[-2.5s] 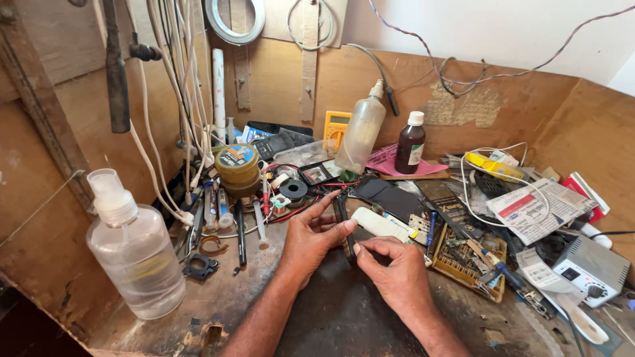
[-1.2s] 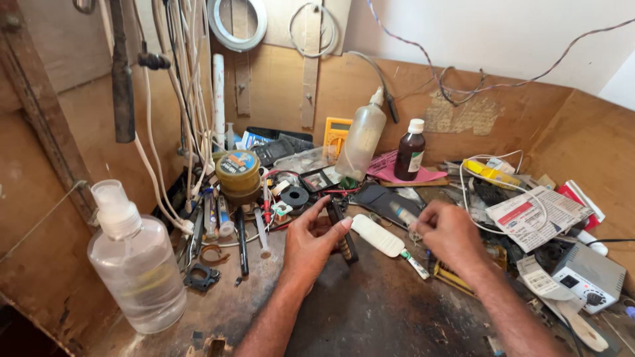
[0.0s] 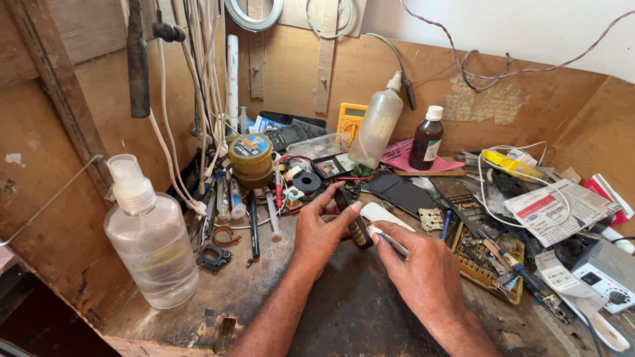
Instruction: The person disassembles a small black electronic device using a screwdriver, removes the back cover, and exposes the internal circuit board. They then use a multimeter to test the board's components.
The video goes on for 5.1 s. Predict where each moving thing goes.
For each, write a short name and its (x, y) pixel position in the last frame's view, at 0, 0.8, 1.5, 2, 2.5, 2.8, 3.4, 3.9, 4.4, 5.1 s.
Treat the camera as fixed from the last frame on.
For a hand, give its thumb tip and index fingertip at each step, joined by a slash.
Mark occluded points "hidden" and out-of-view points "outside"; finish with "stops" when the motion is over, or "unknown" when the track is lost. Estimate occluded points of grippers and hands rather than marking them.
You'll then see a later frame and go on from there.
small phone body with circuit board: (352, 218) (352, 218) (352, 219) (350, 216) (345, 210) (340, 210) (340, 207) stops
flat blue and white pry tool: (389, 239) (373, 233) (379, 229) (368, 227) (391, 217) (381, 218) (374, 227) (369, 228) stops
left hand: (357, 205)/(346, 183) (348, 198)/(347, 186) (347, 198)/(346, 190) (348, 197)/(347, 190) (332, 191)/(333, 183) (326, 189)/(324, 179) (342, 200)/(325, 176) (343, 200)/(331, 176) (346, 200)/(336, 181) (348, 202)/(335, 175)
right hand: (377, 241)/(378, 223) (372, 235)/(371, 223) (370, 230)/(371, 221) (371, 231)/(370, 219) (383, 219)/(382, 212) (381, 224)/(380, 217) (369, 231)/(368, 220) (366, 231)/(366, 224) (367, 228)/(373, 226) (369, 229)/(366, 229)

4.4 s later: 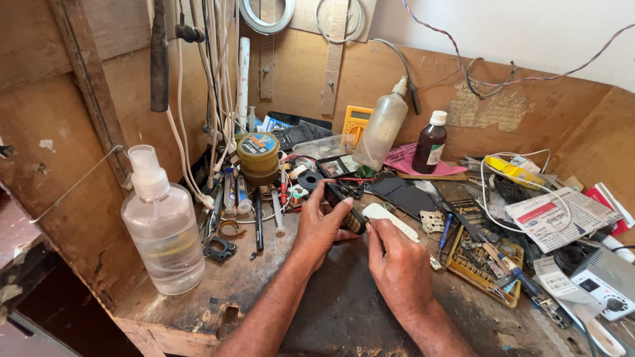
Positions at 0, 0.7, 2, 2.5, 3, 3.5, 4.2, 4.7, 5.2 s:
flat blue and white pry tool: (368, 225) (369, 226) (370, 223) (374, 223) (378, 238) (369, 219) (380, 222) (376, 230) (375, 233)
right hand: (368, 229)/(374, 227) (371, 230)/(368, 230) (371, 228)/(371, 220) (371, 223)/(374, 219) (362, 223)/(362, 225) (366, 220)/(367, 214) (374, 219)/(375, 216) (356, 232)/(365, 220) (356, 233)/(366, 223)

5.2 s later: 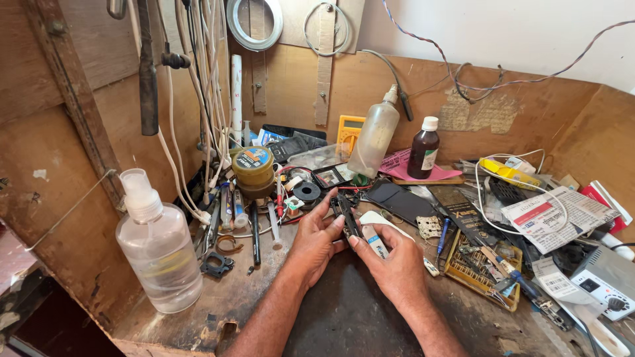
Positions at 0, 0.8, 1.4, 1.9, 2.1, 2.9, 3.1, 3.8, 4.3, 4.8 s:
small phone body with circuit board: (348, 218) (353, 213) (360, 221) (366, 221) (369, 219) (372, 217) (365, 221) (350, 227) stops
black phone back housing: hidden hidden hidden hidden hidden hidden hidden (360, 215) (393, 208) (432, 214)
flat blue and white pry tool: (374, 240) (376, 245) (388, 244) (390, 234) (392, 234) (393, 229) (390, 234) (385, 234) (432, 230) (438, 235)
left hand: (344, 217)/(338, 189) (338, 213)/(336, 189) (338, 216)/(334, 195) (343, 226)/(339, 194) (334, 222)/(328, 193) (352, 226)/(349, 192) (353, 223)/(354, 198) (343, 217)/(356, 209) (340, 222)/(351, 207) (337, 216)/(349, 208)
right hand: (355, 241)/(364, 230) (360, 236)/(369, 227) (371, 229)/(372, 234) (376, 230)/(380, 232) (379, 230)/(382, 232) (382, 228)/(385, 227) (375, 232)/(382, 228) (365, 235)/(377, 226) (419, 220)/(427, 220) (422, 226)/(454, 217)

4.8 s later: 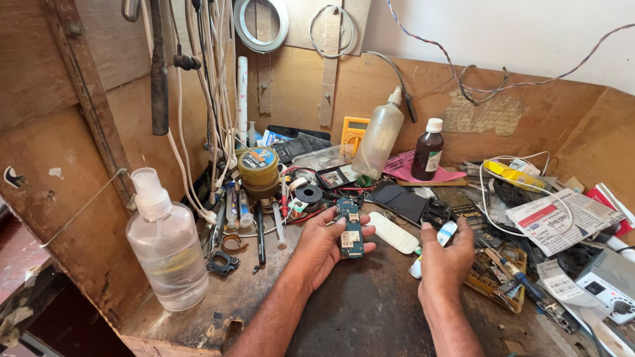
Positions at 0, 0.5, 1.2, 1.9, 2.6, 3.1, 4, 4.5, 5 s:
small phone body with circuit board: (349, 229) (349, 228) (347, 226) (311, 216) (348, 240) (353, 237) stops
phone front cover with white keypad: hidden hidden hidden (339, 224) (428, 217) (423, 227) (424, 229) stops
flat blue and white pry tool: (443, 236) (438, 241) (427, 251) (427, 251) (427, 251) (427, 251) hidden hidden hidden
red multimeter probe: (284, 201) (284, 201) (284, 201) (284, 201) (284, 201) (284, 201) (311, 195) (327, 191) (393, 243)
left hand: (341, 217)/(353, 209) (334, 207)/(353, 202) (333, 205)/(351, 198) (296, 201)/(294, 183) (335, 228)/(338, 212) (327, 226)/(331, 208) (283, 201)/(272, 176) (332, 198)/(317, 184) (380, 253)/(379, 234)
right hand: (426, 228)/(458, 219) (397, 231)/(412, 208) (376, 233)/(377, 222) (335, 232)/(358, 219) (428, 227)/(441, 215) (429, 235)/(451, 219) (420, 232)/(432, 217) (409, 227)/(415, 224) (390, 232)/(384, 234)

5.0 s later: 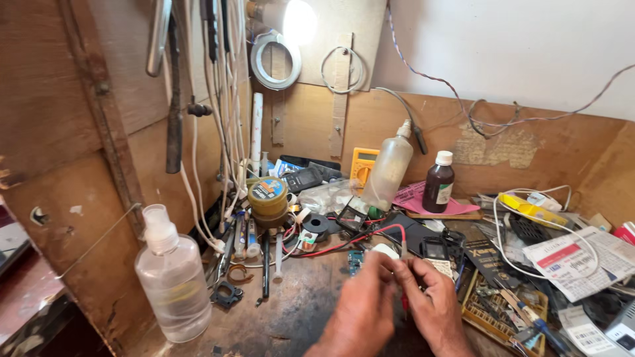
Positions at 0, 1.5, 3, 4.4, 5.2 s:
translucent squeeze bottle: (388, 171) (386, 152) (484, 175) (482, 158) (463, 157)
red multimeter probe: (405, 278) (371, 271) hidden hidden hidden
left hand: (390, 288)/(388, 267) (389, 182)/(354, 146) (498, 204)/(451, 154) (482, 190)/(452, 154) (476, 198)/(461, 175)
right hand: (401, 265)/(396, 267) (369, 278)/(378, 281) (356, 284)/(363, 269) (363, 286)/(367, 269) (368, 284)/(371, 267)

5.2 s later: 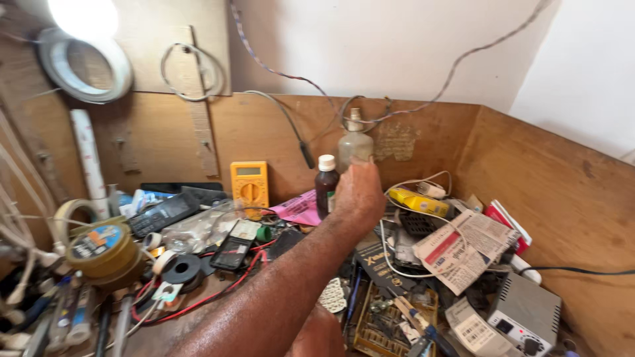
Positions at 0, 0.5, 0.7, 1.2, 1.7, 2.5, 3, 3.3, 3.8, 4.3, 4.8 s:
translucent squeeze bottle: (355, 154) (357, 167) stops
red multimeter probe: hidden (309, 265) (318, 266) (336, 266) (335, 267) (330, 265) (301, 297) (314, 284) (306, 286) stops
black multimeter probe: hidden hidden hidden hidden (297, 287) (269, 235) (282, 279) (299, 269) (290, 276) stops
left hand: (375, 192)/(358, 171) (313, 172)/(300, 157) (226, 177)/(222, 172) (256, 244)/(249, 247) (295, 311)/(300, 299) (271, 234)/(265, 220) (270, 240)/(267, 233) (250, 217)/(249, 217) (241, 212)/(242, 212) (213, 209)/(220, 209) (250, 205)/(252, 201)
right hand: (271, 315)/(275, 293) (301, 280)/(300, 283) (310, 273)/(309, 274) (330, 271)/(324, 275) (328, 270)/(322, 271) (319, 272)/(318, 276) (295, 293)/(290, 294) (301, 286)/(306, 299) (292, 292)/(305, 301) (291, 292)/(300, 303) (295, 291)/(306, 305)

